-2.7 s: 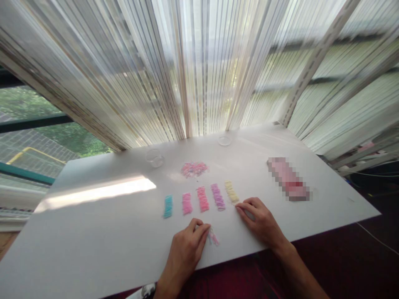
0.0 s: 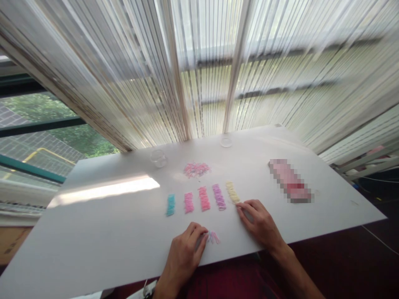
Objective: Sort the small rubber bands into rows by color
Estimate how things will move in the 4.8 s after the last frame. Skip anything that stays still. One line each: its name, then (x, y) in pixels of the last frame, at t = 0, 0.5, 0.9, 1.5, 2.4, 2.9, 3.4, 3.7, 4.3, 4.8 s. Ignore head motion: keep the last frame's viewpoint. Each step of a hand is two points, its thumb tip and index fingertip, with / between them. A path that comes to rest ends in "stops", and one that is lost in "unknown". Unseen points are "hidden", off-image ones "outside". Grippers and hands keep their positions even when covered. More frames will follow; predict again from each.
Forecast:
purple rubber band: hidden hidden hidden (202, 232) (195, 220) (210, 221) (210, 220) (215, 221) (225, 211) (224, 209)
left hand: (204, 235)/(208, 235) (207, 239)/(209, 241) (204, 237)/(206, 241) (199, 233)/(201, 235) (195, 221)/(193, 220) (208, 225)/(206, 224) (208, 222)/(208, 221) (208, 223)/(208, 222) (208, 225)/(211, 222) (208, 228)/(211, 228)
right hand: (240, 209)/(235, 207) (221, 243)/(219, 240) (222, 234)/(220, 238) (223, 234)/(222, 237) (222, 232)/(219, 231) (216, 222)/(213, 224) (221, 219)/(218, 213) (218, 219)/(215, 221) (229, 212)/(225, 213) (229, 205)/(225, 204)

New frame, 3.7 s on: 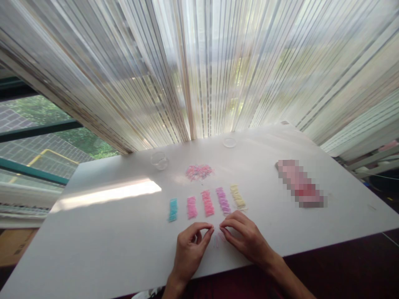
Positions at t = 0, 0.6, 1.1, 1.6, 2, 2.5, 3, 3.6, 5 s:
purple rubber band: (219, 228) (230, 216) (228, 214) stops
pink rubber band: hidden hidden (223, 235) (222, 233) (224, 236) (219, 232) (214, 228) (210, 222) (204, 219)
left hand: (212, 229)/(212, 228) (212, 231)/(215, 228) (212, 234)/(215, 235) (215, 243)/(216, 242) (218, 237)/(221, 230) (213, 236)/(218, 232) (208, 232)/(212, 231) (205, 224)/(208, 223) (205, 221)/(205, 218)
right hand: (223, 226)/(219, 228) (234, 217)/(230, 218) (234, 210)/(229, 208) (228, 235)/(226, 238) (229, 233)/(228, 239) (226, 232)/(224, 236) (221, 228)/(219, 232) (227, 224)/(225, 227) (232, 224)/(231, 227)

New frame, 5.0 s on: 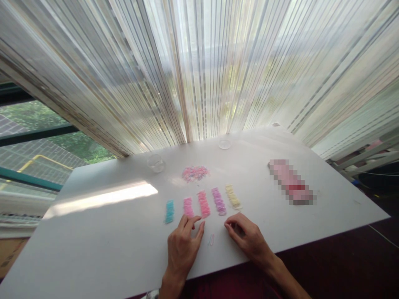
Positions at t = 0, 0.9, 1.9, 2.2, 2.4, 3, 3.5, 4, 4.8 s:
pink rubber band: (201, 220) (188, 218) hidden hidden hidden hidden hidden hidden hidden
light pink rubber band: (211, 240) (211, 240) (212, 236) (217, 224) (212, 217) (192, 214) (193, 222) (191, 223) (190, 223)
teal rubber band: hidden hidden (208, 241) (211, 238) hidden hidden hidden hidden (168, 225)
left hand: (201, 222)/(202, 219) (183, 219)/(186, 217) (204, 243)/(207, 244) (206, 242)/(208, 242) (206, 242)/(209, 246) (187, 250)/(191, 254) (184, 250)/(188, 251) (184, 250)/(188, 251) (166, 230)/(166, 227)
right hand: (228, 224)/(226, 227) (221, 232)/(217, 233) (217, 236)/(215, 240) (221, 224)/(217, 227) (216, 216)/(213, 220) (194, 212)/(193, 218) (196, 220)/(195, 226) (200, 229)/(190, 229) (215, 233)/(210, 234)

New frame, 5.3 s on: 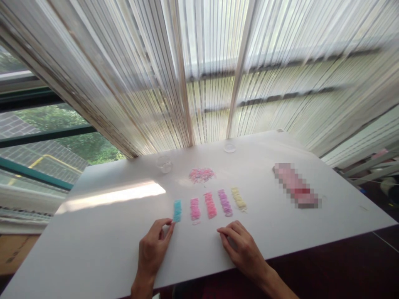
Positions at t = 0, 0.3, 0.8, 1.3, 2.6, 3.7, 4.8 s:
left hand: (172, 224)/(170, 222) (177, 196)/(177, 191) (206, 183)/(201, 165) (214, 178)/(215, 171) (214, 178)/(216, 172) unknown
right hand: (223, 234)/(217, 233) (240, 223)/(233, 220) (260, 223)/(254, 220) (258, 221)/(253, 218) (258, 221)/(252, 218) stops

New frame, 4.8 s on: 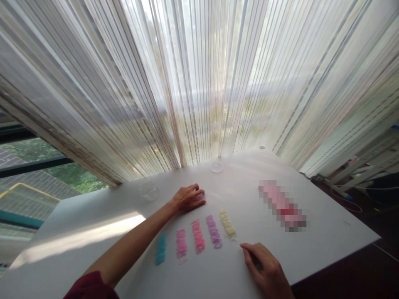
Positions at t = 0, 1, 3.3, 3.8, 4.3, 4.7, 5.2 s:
left hand: (203, 202)/(202, 195) (199, 193)/(199, 187) unknown

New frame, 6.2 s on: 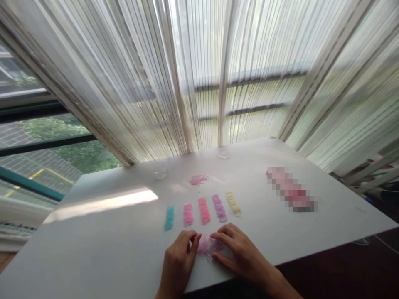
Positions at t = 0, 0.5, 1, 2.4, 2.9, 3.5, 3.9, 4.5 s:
left hand: (198, 239)/(200, 240) (183, 234)/(183, 232) (206, 247)/(207, 236) (208, 253)/(211, 241) (205, 258)/(210, 238) (196, 249)/(199, 243) (203, 247)/(207, 243) (208, 250)/(212, 243)
right hand: (216, 253)/(209, 239) (218, 243)/(212, 237) (224, 250)/(209, 240) (221, 254)/(208, 243) (221, 252)/(211, 245) (221, 246)/(214, 246) (221, 245)/(213, 244) (219, 245)/(212, 243)

